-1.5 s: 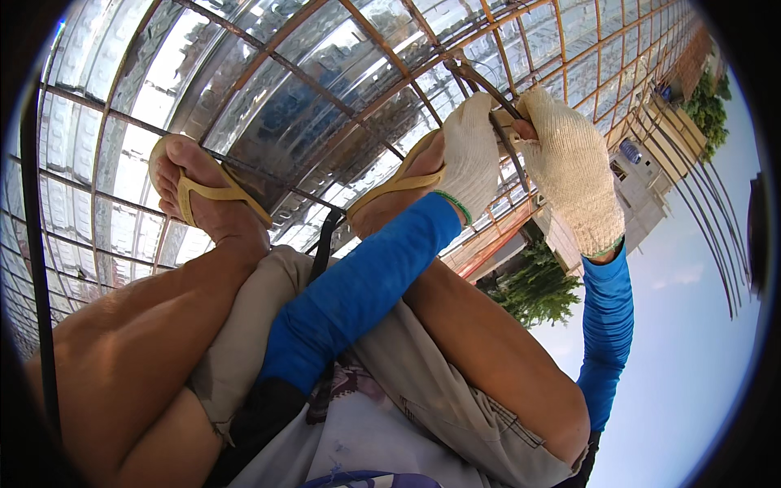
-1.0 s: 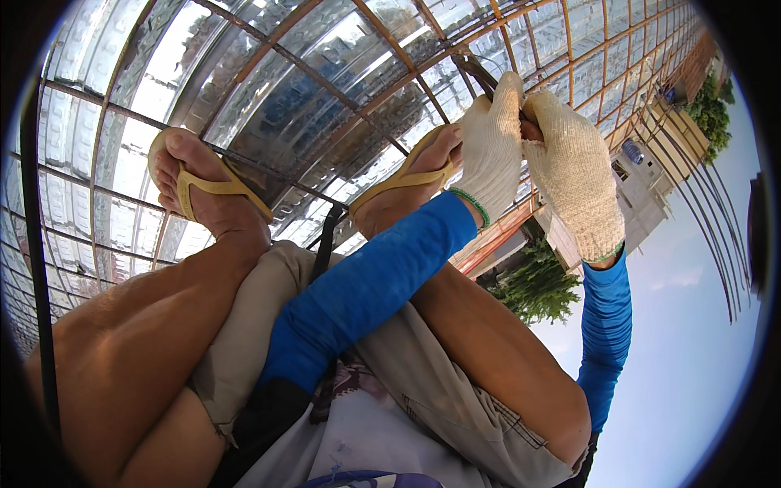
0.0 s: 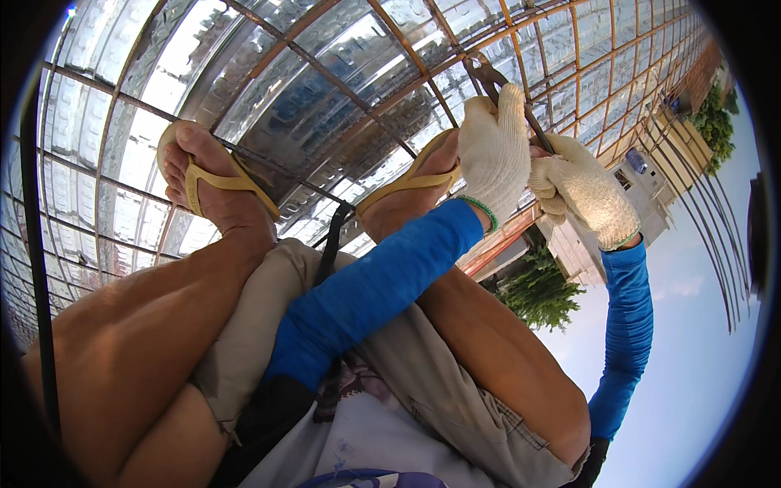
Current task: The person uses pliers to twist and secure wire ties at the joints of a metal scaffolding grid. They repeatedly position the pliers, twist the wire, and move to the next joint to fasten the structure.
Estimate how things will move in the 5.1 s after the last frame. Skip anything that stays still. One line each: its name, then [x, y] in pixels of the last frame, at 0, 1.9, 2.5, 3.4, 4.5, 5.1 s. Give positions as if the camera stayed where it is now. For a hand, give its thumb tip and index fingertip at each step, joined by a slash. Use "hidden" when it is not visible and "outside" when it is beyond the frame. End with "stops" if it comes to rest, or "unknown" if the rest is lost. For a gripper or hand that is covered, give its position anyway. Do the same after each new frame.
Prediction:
metal pliers: [508, 98] [523, 93] [517, 95] [504, 93] [512, 105] [508, 114]
thin tie wire: hidden hidden [611, 170] [603, 202] hidden hidden
left hand: [504, 98]/[511, 114] [542, 132]/[557, 150] [513, 91]/[519, 88] [519, 73]/[522, 89] [509, 71]/[522, 91] [511, 63]/[519, 77]
right hand: [532, 172]/[539, 175] [559, 131]/[564, 121] [541, 145]/[547, 152] [531, 159]/[539, 151] [532, 166]/[535, 162] [524, 164]/[531, 145]

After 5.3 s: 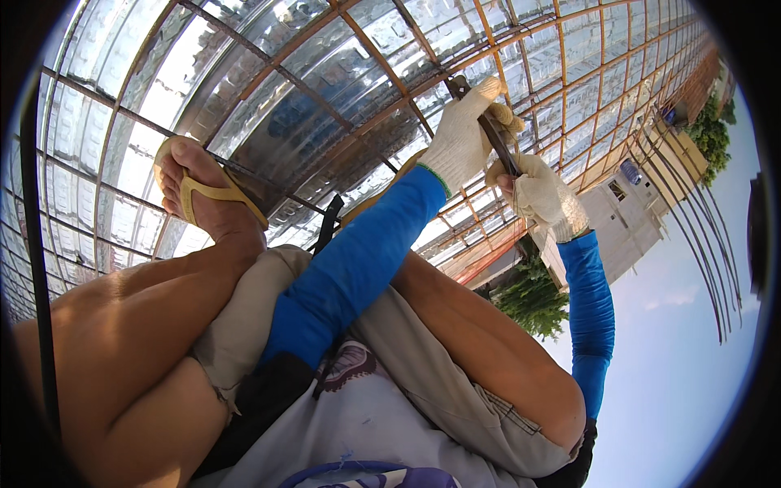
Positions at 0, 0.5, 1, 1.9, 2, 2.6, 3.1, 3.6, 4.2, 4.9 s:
thin tie wire: hidden [585, 201] [559, 198] [535, 207] [509, 203] hidden hidden hidden hidden hidden
left hand: [491, 83]/[504, 94] [491, 79]/[509, 105] [480, 82]/[504, 104] [481, 81]/[496, 101] [482, 83]/[492, 102] [483, 81]/[492, 103] [493, 85]/[496, 106] [487, 86]/[496, 108] [490, 78]/[499, 104] [488, 82]/[498, 100]
right hand: [511, 185]/[498, 177] [493, 190]/[489, 184] [490, 178]/[491, 170] [491, 168]/[499, 167] [492, 168]/[499, 160] [484, 179]/[494, 171] [475, 190]/[507, 156] [480, 174]/[489, 167] [472, 179]/[476, 171] [480, 178]/[478, 171]

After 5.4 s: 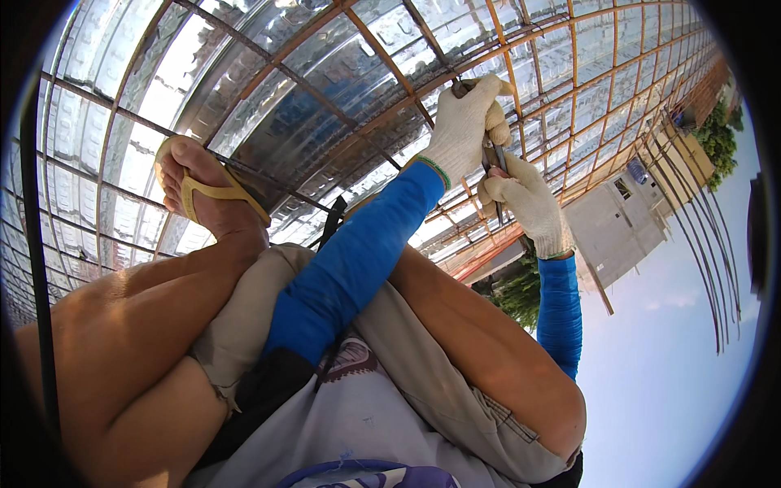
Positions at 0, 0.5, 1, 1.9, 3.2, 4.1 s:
metal pliers: [487, 142] [487, 131] [487, 130] [485, 123] [525, 129] [509, 85]
left hand: [498, 82]/[509, 96] [490, 72]/[496, 92] [495, 75]/[501, 90] [489, 74]/[496, 86] [535, 103]/[538, 93] [525, 75]/[524, 67]
right hand: [485, 187]/[478, 175] [496, 176]/[499, 174] [494, 173]/[501, 167] [485, 170]/[500, 145] [515, 185]/[520, 166] [513, 108]/[525, 102]

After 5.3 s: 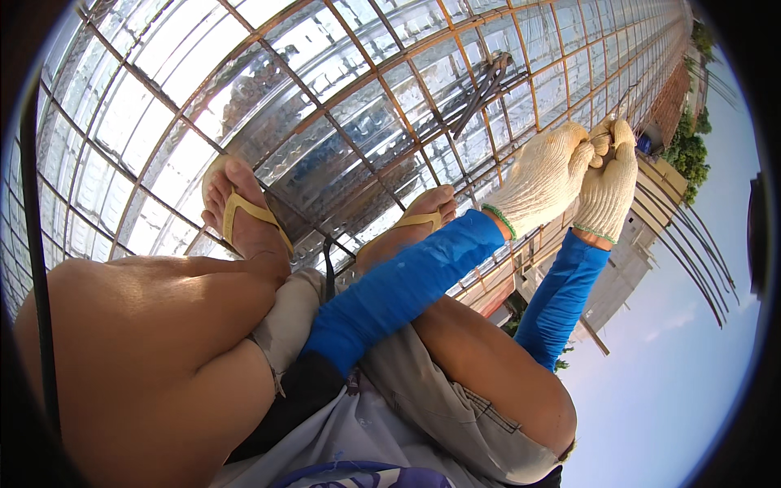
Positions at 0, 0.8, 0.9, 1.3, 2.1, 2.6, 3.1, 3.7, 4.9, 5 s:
thin tie wire: [610, 120] [635, 166] [629, 157] [589, 216] [528, 186] [552, 180] [531, 172] [532, 162] [506, 141] [481, 165]
left hand: [588, 149]/[582, 147] [610, 212]/[602, 211] [604, 205]/[597, 207] [582, 228]/[576, 228] [521, 132]/[528, 145] [544, 154]/[548, 152] [512, 105]/[521, 110] [509, 107]/[528, 110] [487, 62]/[505, 63] [492, 62]/[503, 61]
right hand: [622, 125]/[609, 121] [644, 165]/[636, 147] [641, 159]/[633, 141] [623, 212]/[615, 201] [599, 228]/[599, 208] [562, 226]/[566, 211] [527, 236]/[541, 223] [526, 223]/[531, 204] [518, 204]/[503, 192] [491, 211]/[485, 197]

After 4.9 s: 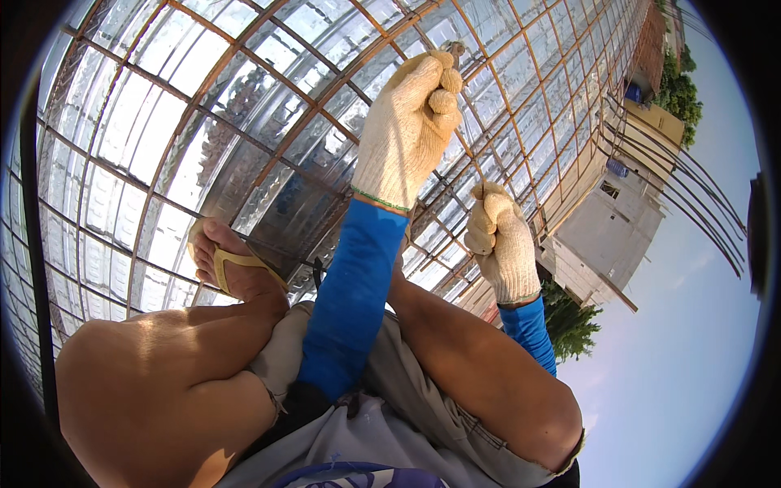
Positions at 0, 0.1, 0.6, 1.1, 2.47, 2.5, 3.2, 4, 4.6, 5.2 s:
thin tie wire: [461, 144] [439, 175] [460, 140] [472, 142] [385, 42] stops
left hand: [419, 65]/[440, 59] [424, 64]/[438, 57] [404, 59]/[415, 56] [420, 59]/[439, 57] [341, 24]/[332, 19] [342, 26]/[333, 22] [353, 30]/[338, 24] [342, 28]/[324, 20] [367, 33]/[353, 18] [372, 43]/[366, 33]
right hand: [489, 206]/[473, 194] [463, 217]/[456, 202] [481, 206]/[480, 198] [487, 203]/[486, 197] [428, 59]/[420, 52] [425, 57]/[417, 51] [416, 56]/[411, 45] [420, 55]/[408, 50] [416, 52]/[403, 55] [414, 49]/[396, 48]

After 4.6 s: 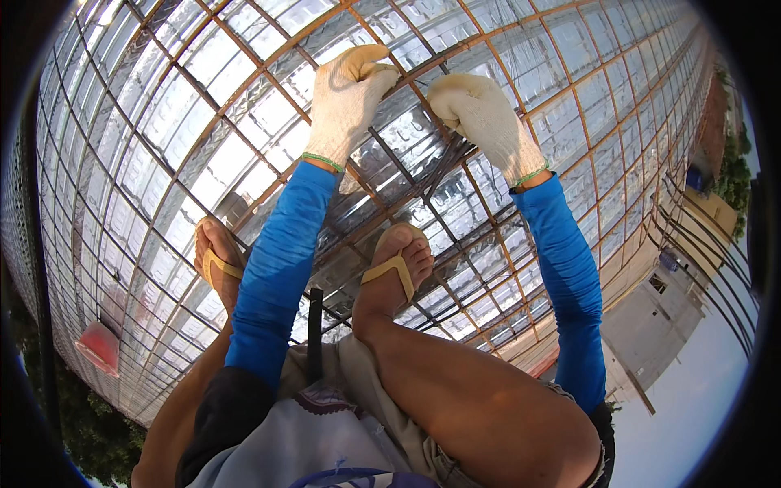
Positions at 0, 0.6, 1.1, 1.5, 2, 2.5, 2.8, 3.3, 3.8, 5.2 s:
thin tie wire: [412, 83] [409, 83] [416, 85] [422, 86] [415, 87] [419, 90] [408, 88] [394, 95] [374, 60] [400, 84]
left hand: [394, 74]/[386, 57] [399, 85]/[398, 75] [411, 77]/[408, 70] [399, 74]/[397, 70] [409, 81]/[401, 70] [414, 83]/[410, 76] [413, 87]/[410, 77] [408, 75]/[403, 70] [404, 63]/[400, 61] [380, 96]/[369, 95]
right hand: [441, 99]/[432, 102] [435, 95]/[421, 93] [434, 99]/[423, 106] [449, 97]/[443, 93] [425, 104]/[419, 104] [424, 109]/[420, 106] [413, 107]/[411, 101] [415, 80]/[418, 67] [412, 91]/[422, 87] [436, 89]/[430, 72]

